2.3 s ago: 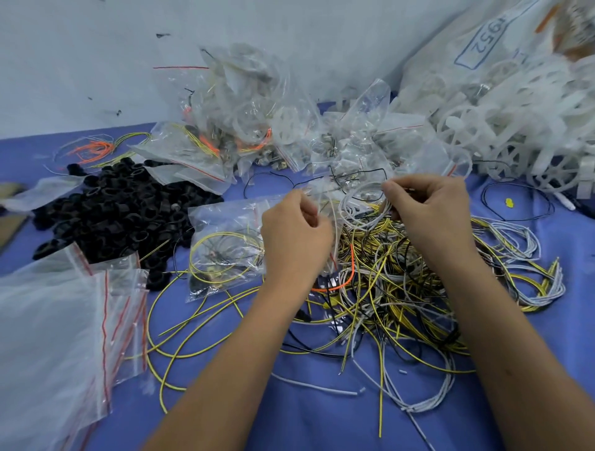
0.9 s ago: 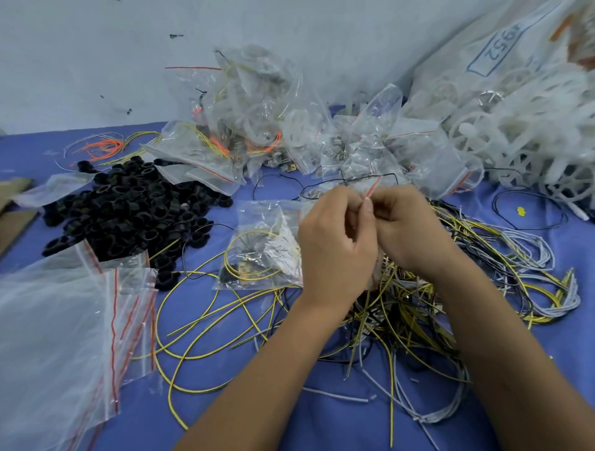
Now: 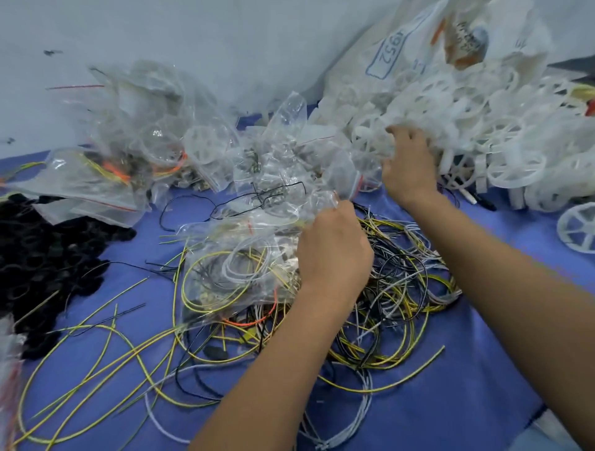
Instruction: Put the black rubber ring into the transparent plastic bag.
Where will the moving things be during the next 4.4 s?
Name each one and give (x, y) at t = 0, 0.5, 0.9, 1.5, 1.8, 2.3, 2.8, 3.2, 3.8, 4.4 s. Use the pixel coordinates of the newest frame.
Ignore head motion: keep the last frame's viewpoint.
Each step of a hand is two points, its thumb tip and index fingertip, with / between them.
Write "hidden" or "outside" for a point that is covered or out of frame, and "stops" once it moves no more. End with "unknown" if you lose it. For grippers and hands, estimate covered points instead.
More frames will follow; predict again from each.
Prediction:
clear zip bag with red stripe: (256, 260) (236, 263) (184, 273) (157, 286) (154, 286) (158, 281) (166, 279) (173, 282) (209, 269) (209, 269)
coiled white cable: (244, 265) (232, 266) (167, 286) (145, 294) (137, 298) (139, 301) (146, 300) (138, 305) hidden hidden
white plastic wheel: (414, 116) (403, 121) (305, 157) (233, 215) (249, 240) (213, 255) (169, 272) (165, 279) (186, 277) (186, 277)
white plastic wheel: (580, 228) hidden hidden hidden hidden hidden hidden hidden outside (537, 206)
left hand: (352, 217)/(349, 223) (329, 228)/(323, 231) (247, 235)/(246, 247) (231, 239)/(227, 254) (195, 233)/(201, 245) (237, 231)/(234, 242) (240, 237)/(238, 242) (254, 228)/(251, 230) (490, 255)/(485, 252) (480, 214)/(488, 211)
right hand: (387, 160)/(389, 131) (387, 130)/(381, 122) (310, 168)/(328, 134) (251, 215)/(247, 210) (263, 233)/(259, 221) (241, 249)/(233, 244) (230, 260)/(231, 280) (255, 239)/(240, 235) (553, 223)/(583, 205) (523, 209)/(525, 174)

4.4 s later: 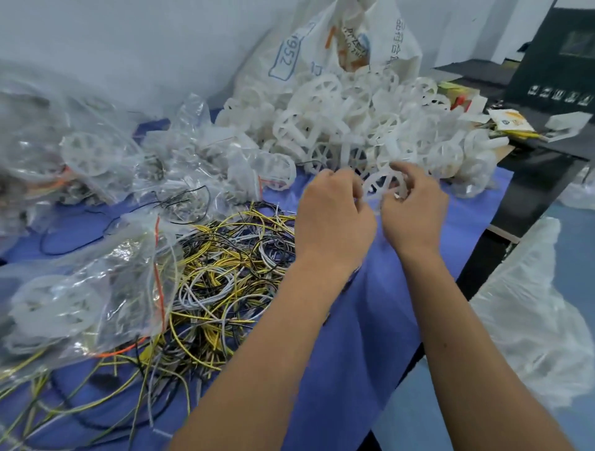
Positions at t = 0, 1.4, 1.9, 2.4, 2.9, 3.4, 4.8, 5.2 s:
clear zip bag with red stripe: (84, 293) outside (37, 308) outside (81, 315) (100, 335) (110, 359) (118, 358)
coiled white cable: hidden hidden outside outside (102, 369) (100, 380) (108, 394) (118, 389)
white plastic wheel: (54, 305) outside (6, 337) outside (102, 339) (96, 355) (95, 370) (102, 372)
white plastic wheel: (384, 188) hidden (60, 301) outside (58, 282) (89, 309) (80, 323) (85, 326)
left hand: (352, 200)/(357, 197) (47, 212)/(39, 207) outside/(6, 242) outside (39, 334)/(75, 292) (14, 299)/(29, 270) (76, 255)/(58, 253) (86, 260)/(73, 268)
right hand: (394, 192)/(392, 161) (42, 231)/(26, 273) (43, 252)/(55, 266) outside (54, 194)/(80, 219) (86, 248)/(109, 235) (78, 238)/(97, 231) (75, 244)/(82, 245)

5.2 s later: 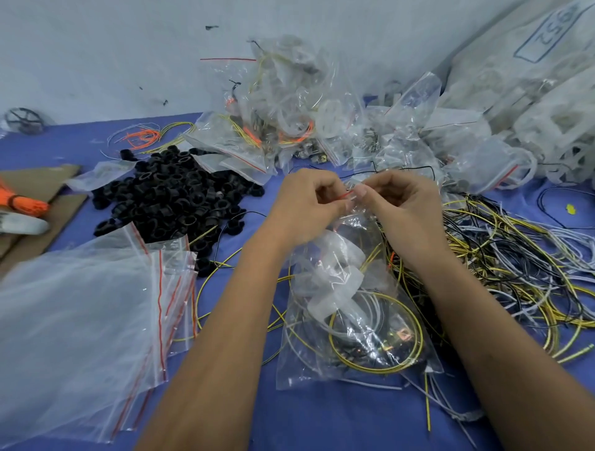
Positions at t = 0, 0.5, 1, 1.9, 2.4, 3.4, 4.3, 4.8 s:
clear zip bag with red stripe: (351, 290) (351, 289) (351, 290) (350, 289) (350, 289) (349, 286) (346, 281) (345, 280)
left hand: (351, 204)/(341, 207) (349, 201)/(344, 202) (350, 201)/(340, 204) (340, 206)/(335, 205) (331, 207)/(328, 209) (302, 211)/(299, 213) (285, 204)/(281, 207) (286, 193)/(283, 199)
right hand: (355, 188)/(357, 191) (353, 195)/(353, 199) (356, 192)/(352, 197) (354, 196)/(350, 197) (355, 197)/(352, 199) (360, 192)/(359, 199) (368, 185)/(368, 192) (370, 185)/(373, 191)

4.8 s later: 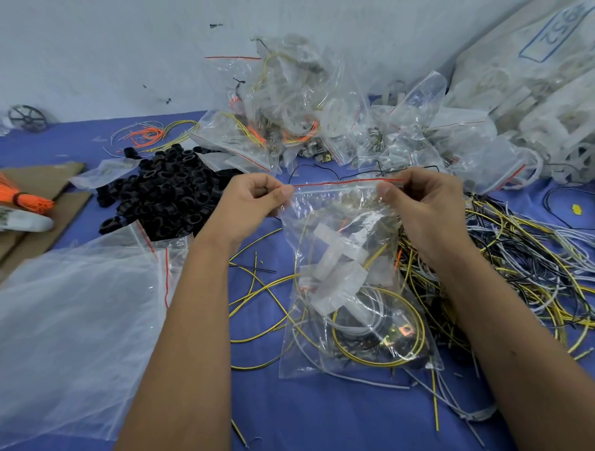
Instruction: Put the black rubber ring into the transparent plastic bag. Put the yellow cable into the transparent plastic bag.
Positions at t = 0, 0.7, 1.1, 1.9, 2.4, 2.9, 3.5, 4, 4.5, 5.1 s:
clear zip bag with red stripe: (351, 279) (353, 279) (329, 241) (275, 58) (251, 78) stops
coiled white cable: (355, 312) (355, 314) (329, 281) hidden hidden hidden hidden hidden hidden hidden
white plastic wheel: (338, 289) (340, 292) (305, 275) hidden hidden hidden hidden hidden hidden hidden
white plastic wheel: (338, 247) (340, 247) (304, 221) hidden hidden hidden hidden hidden hidden hidden
clear zip bag with red stripe: (79, 324) (79, 324) (79, 324) (79, 324) (78, 322) (232, 236) (282, 231) (259, 223) (254, 248) (258, 246)
left hand: (292, 191)/(290, 198) (324, 198)/(318, 198) (290, 158)/(292, 163) (256, 83)/(265, 99) (135, 164)/(155, 179) (187, 150)/(197, 180) (288, 225)/(293, 225) (289, 145)/(278, 139) (317, 202)/(304, 210) (327, 213)/(315, 218)
right hand: (377, 184)/(380, 190) (369, 181)/(369, 187) (322, 238)/(330, 231) (295, 89)/(292, 81) (127, 319)/(184, 291) (258, 230)/(258, 249) (340, 204)/(356, 227) (280, 197)/(266, 203) (376, 195)/(369, 196) (387, 205)/(387, 202)

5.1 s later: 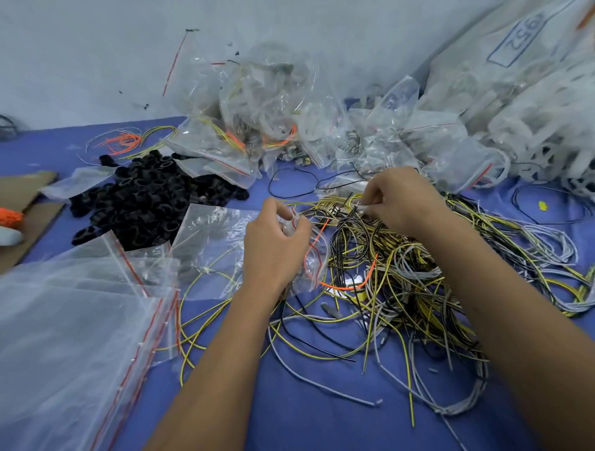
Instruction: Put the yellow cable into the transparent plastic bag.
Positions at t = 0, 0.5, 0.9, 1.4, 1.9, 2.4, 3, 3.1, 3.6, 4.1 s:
clear zip bag with red stripe: (240, 251) (239, 251) (239, 252) (239, 254) (245, 254) (229, 255) (219, 223) (222, 233) (208, 230) (248, 233)
coiled white cable: (364, 212) (377, 170) (340, 206) (366, 183) (415, 156) (339, 214) (295, 232) (288, 234) (252, 244) (214, 255)
coiled yellow cable: hidden (374, 180) (346, 219) (341, 219) (347, 230) (347, 230) hidden hidden hidden hidden
left hand: (304, 217)/(293, 223) (301, 216)/(292, 223) (318, 201)/(310, 205) (308, 222)/(302, 215) (330, 221)/(318, 216) (279, 223)/(260, 213) (275, 191)/(271, 204) (284, 191)/(279, 203) (302, 181)/(298, 190) (278, 185)/(276, 205)
right hand: (364, 207)/(364, 204) (391, 149)/(384, 157) (341, 190)/(343, 208) (366, 179)/(366, 179) (413, 147)/(407, 151) (344, 210)/(353, 213) (296, 223)/(305, 225) (293, 221)/(299, 229) (295, 231)/(277, 218) (312, 212)/(308, 216)

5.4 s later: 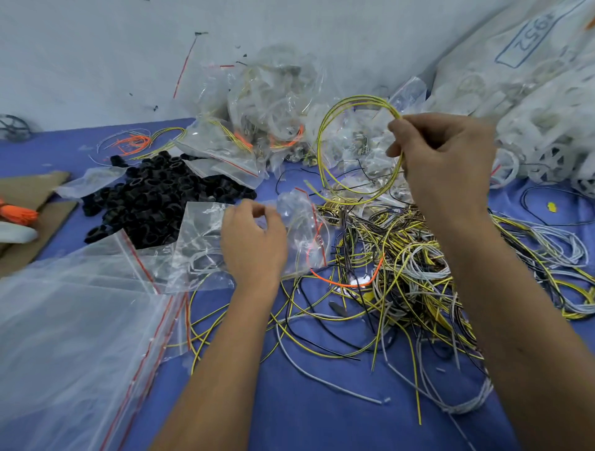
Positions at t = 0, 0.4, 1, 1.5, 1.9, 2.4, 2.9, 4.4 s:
clear zip bag with red stripe: (253, 242) (243, 245) (245, 244) (245, 244) (245, 244) (240, 242) (250, 228) (278, 216)
coiled white cable: (209, 260) (213, 263) (212, 262) (212, 262) (212, 262) (211, 260) (228, 243) hidden
coiled yellow cable: (360, 149) (361, 166) (346, 232) (315, 186) (339, 169) (337, 217) (329, 246) (290, 217)
left hand: (265, 206)/(265, 212) (325, 208)/(296, 210) (306, 188)/(315, 206) (307, 195)/(312, 202) (287, 179)/(302, 198) (297, 200)/(295, 207) (317, 205)/(315, 218) (244, 198)/(255, 215)
right hand: (399, 121)/(387, 134) (398, 150)/(391, 156) (354, 195)/(348, 204) (334, 185)/(310, 210) (345, 184)/(346, 199) (350, 206)/(346, 225) (320, 213)/(320, 212) (309, 198)/(323, 218)

